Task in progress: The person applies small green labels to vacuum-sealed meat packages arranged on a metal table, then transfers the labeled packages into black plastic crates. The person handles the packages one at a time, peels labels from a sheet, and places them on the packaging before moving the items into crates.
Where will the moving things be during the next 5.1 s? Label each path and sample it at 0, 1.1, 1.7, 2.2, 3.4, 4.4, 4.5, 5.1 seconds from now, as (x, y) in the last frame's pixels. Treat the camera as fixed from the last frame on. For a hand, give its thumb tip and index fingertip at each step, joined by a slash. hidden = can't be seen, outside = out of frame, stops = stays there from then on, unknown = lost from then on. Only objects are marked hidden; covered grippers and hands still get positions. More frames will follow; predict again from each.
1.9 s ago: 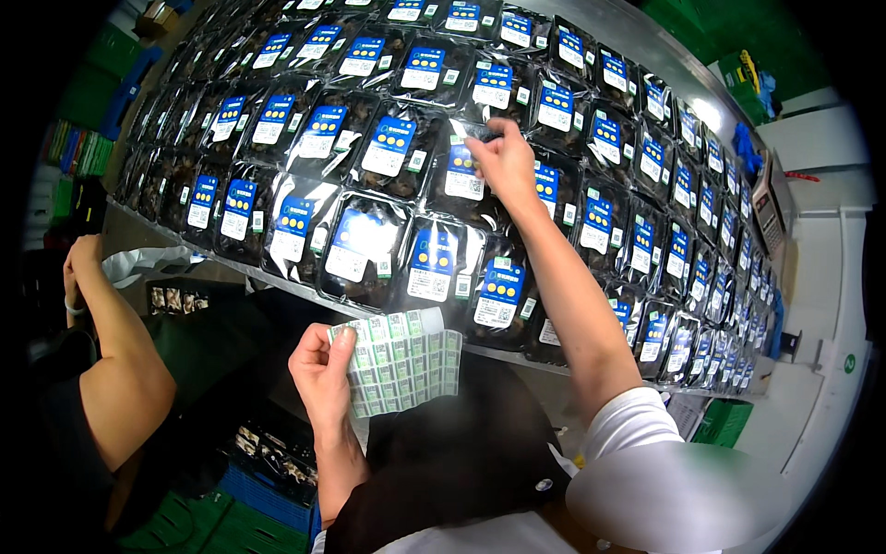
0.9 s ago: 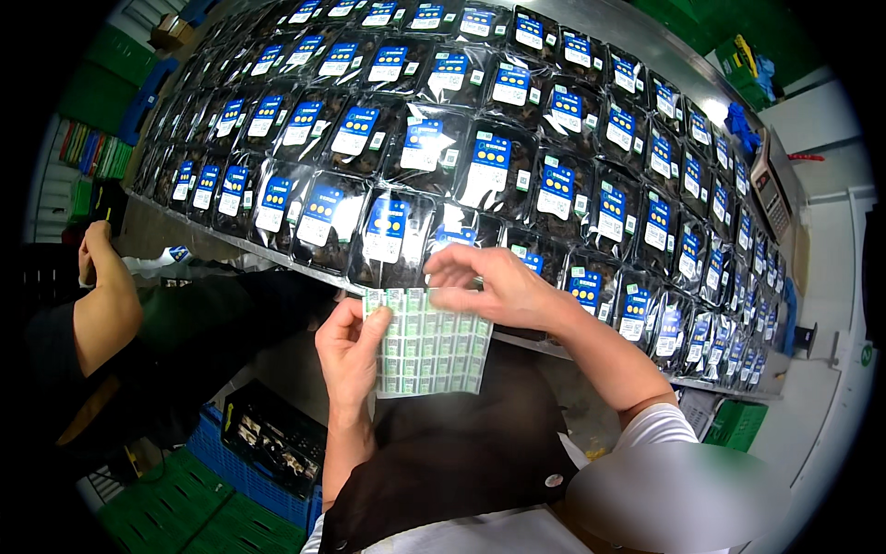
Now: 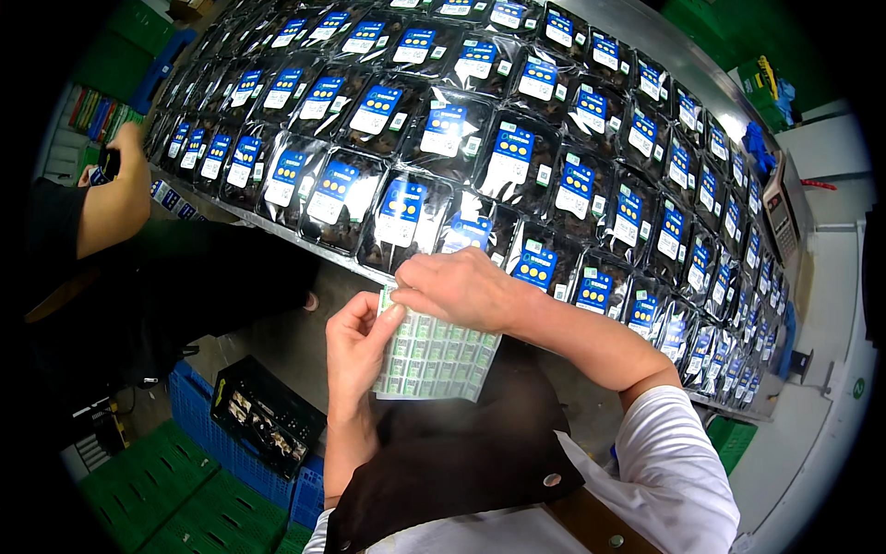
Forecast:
sheet of green labels: (436, 349) (275, 296) (254, 284) (261, 278) (248, 269) (217, 268) (218, 266) (240, 243)
small green label: hidden (300, 253) (273, 238) (285, 231) (265, 218) (221, 215) (222, 214) (295, 123)
strip of green labels: hidden (409, 214) (418, 207) (420, 212) (299, 145) (244, 146) hidden hidden
left hand: (401, 307)/(400, 311) (263, 260)/(271, 256) (245, 249)/(256, 246) (254, 242)/(265, 238) (239, 236)/(250, 232) (201, 247)/(208, 243) (202, 244)/(210, 240) (219, 214)/(227, 211)
right hand: (404, 300)/(423, 286) (414, 193)/(426, 205) (426, 190)/(421, 202) (429, 193)/(426, 209) (294, 153)/(309, 148) (242, 154)/(257, 147) (218, 178)/(230, 174) (312, 125)/(318, 129)

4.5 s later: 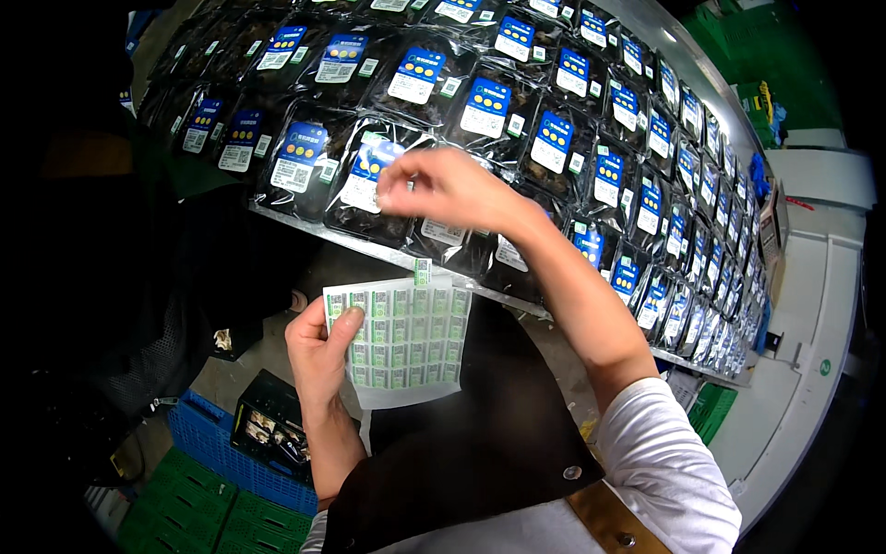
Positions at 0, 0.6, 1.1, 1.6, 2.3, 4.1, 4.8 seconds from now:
sheet of green labels: (401, 342) (432, 305) (481, 276) (522, 245) (516, 262) (517, 253) (519, 251)
small green label: (422, 273) (517, 157) (538, 111) (555, 116) stops
left hand: (356, 311)/(361, 300) (384, 264)/(391, 256) (433, 225)/(437, 222) (457, 189)/(465, 185) (451, 195)/(457, 180) (475, 179)/(478, 178) (464, 184)/(467, 179)
right hand: (384, 208)/(386, 198) (532, 158)/(528, 162) (543, 118)/(551, 120) (565, 236)/(560, 173) (595, 246)/(590, 203) (580, 241)/(574, 223) (587, 232)/(576, 212)

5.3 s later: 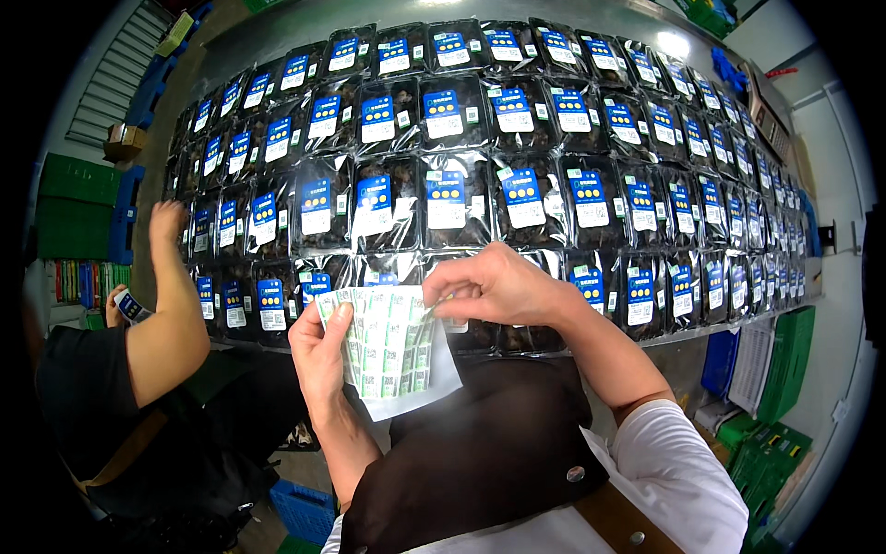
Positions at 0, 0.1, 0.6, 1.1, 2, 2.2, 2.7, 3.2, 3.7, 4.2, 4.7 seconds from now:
sheet of green labels: (390, 348) (393, 347) (405, 348) (408, 349) (402, 345) (402, 345) (404, 346) (403, 343) (400, 339) (397, 326) (398, 327)
left hand: (345, 306)/(351, 301) (346, 306)/(352, 300) (361, 305)/(368, 300) (363, 306)/(368, 300) (361, 299)/(370, 291) (365, 299)/(373, 291) (373, 300)/(378, 294) (369, 296)/(375, 292) (369, 294)/(375, 288) (359, 291)/(364, 285) (351, 296)/(356, 292)
right hand: (442, 314)/(433, 301) (443, 314)/(434, 302) (458, 316)/(452, 305) (462, 316)/(453, 301) (454, 320)/(441, 307) (457, 323)/(447, 313) (461, 332)/(461, 323) (459, 330)/(448, 311) (458, 318)/(448, 305) (457, 292)/(452, 281) (449, 109)/(450, 112)

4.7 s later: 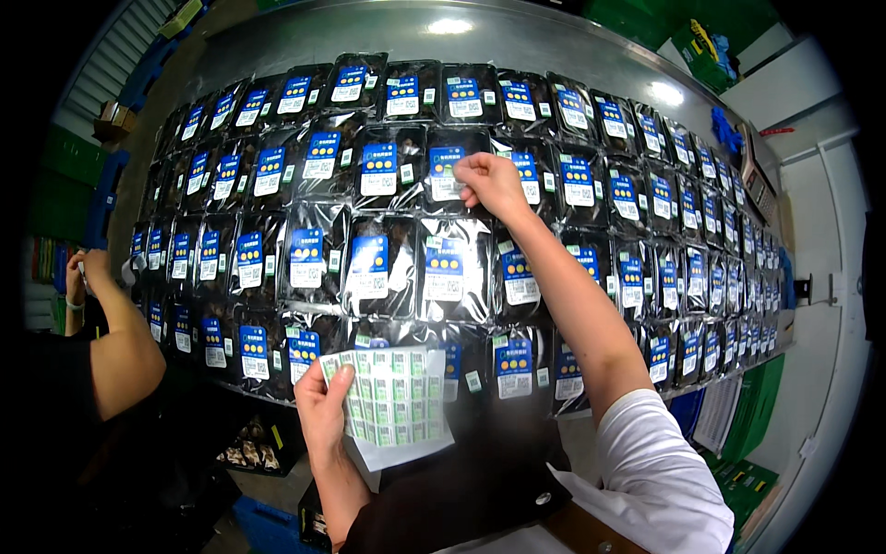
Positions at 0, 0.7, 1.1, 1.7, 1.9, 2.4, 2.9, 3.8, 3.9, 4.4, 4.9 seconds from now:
sheet of green labels: (393, 402) (397, 395) (378, 378) (339, 391) (334, 396) (313, 384) (308, 381) (345, 403) (343, 403) (340, 362) (331, 361)
left hand: (346, 369)/(350, 364) (346, 366)/(349, 363) (333, 352)/(337, 345) (292, 356)/(288, 362) (295, 358)/(291, 363) (267, 345)/(267, 356) (271, 342)/(271, 350) (321, 352)/(318, 359) (319, 353)/(317, 359) (312, 348)/(315, 347) (296, 325)/(295, 346)
right hand: (456, 171)/(456, 173) (450, 151)/(464, 133) (397, 325)/(390, 289) (359, 358)/(365, 343) (371, 355)/(363, 329) (377, 242)/(383, 249) (368, 244)/(385, 239) (315, 344)/(329, 336) (312, 346)/(326, 337) (310, 309)/(322, 298) (384, 144)/(397, 160)

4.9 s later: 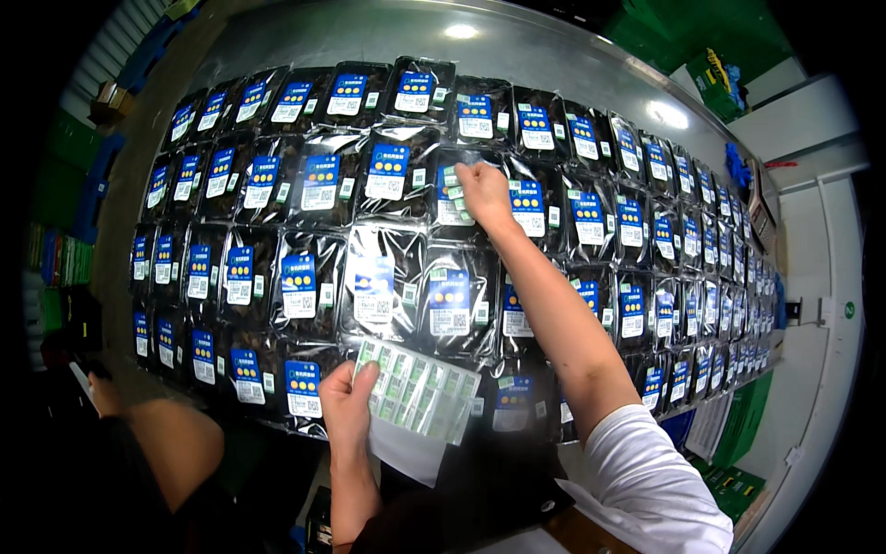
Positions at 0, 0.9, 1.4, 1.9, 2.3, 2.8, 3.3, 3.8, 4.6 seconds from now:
sheet of green labels: (415, 403) (396, 391) (398, 389) (402, 387) (450, 331) (485, 275) (483, 275) (421, 345) (387, 400)
strip of green labels: (455, 194) (459, 194) (454, 194) (468, 197) (472, 197) (467, 191) (473, 189) (434, 158) (388, 149)
left hand: (372, 365)/(371, 388) (356, 359)/(362, 373) (357, 355)/(362, 372) (360, 354)/(368, 364) (435, 297)/(432, 289) (478, 232)/(468, 222) (481, 228)/(473, 222) (380, 299)/(397, 286) (341, 366)/(361, 361)
right hand: (457, 166)/(466, 184) (460, 180)/(468, 173) (456, 185)/(463, 179) (457, 179)/(457, 183) (459, 180)/(463, 185) (452, 178)/(457, 187) (455, 172)/(458, 183) (412, 146)/(421, 155) (389, 148)/(412, 139)

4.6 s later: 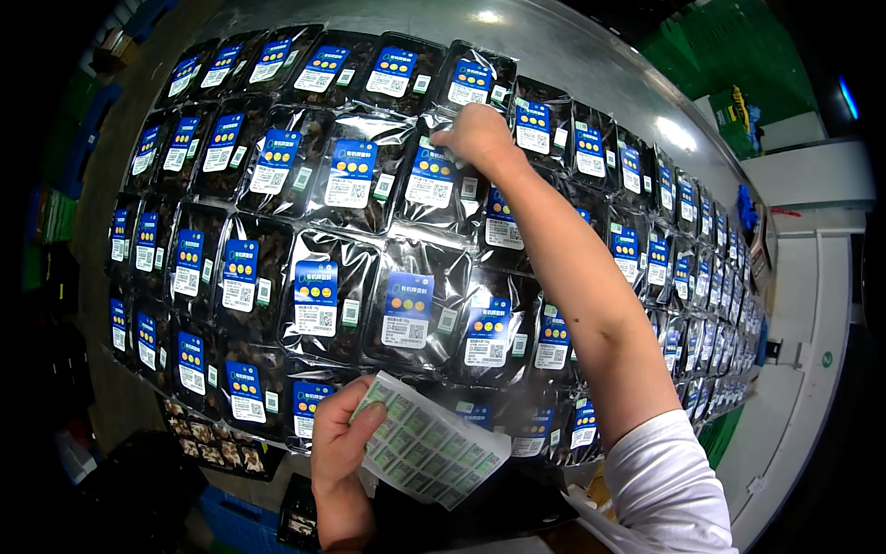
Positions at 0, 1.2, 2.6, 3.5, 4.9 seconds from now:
sheet of green labels: (429, 443) (345, 486) (172, 428) (186, 390) (217, 426)
strip of green labels: (431, 143) (421, 283) (258, 226) hidden hidden
left hand: (377, 406)/(395, 397) (286, 460)/(299, 448) (132, 389)/(142, 383) (151, 364)/(160, 357) (180, 375)/(178, 385)
right hand: (433, 143)/(458, 136) (409, 263)/(418, 246) (267, 219)/(262, 200) (207, 387)/(202, 352) (211, 371)/(228, 357)

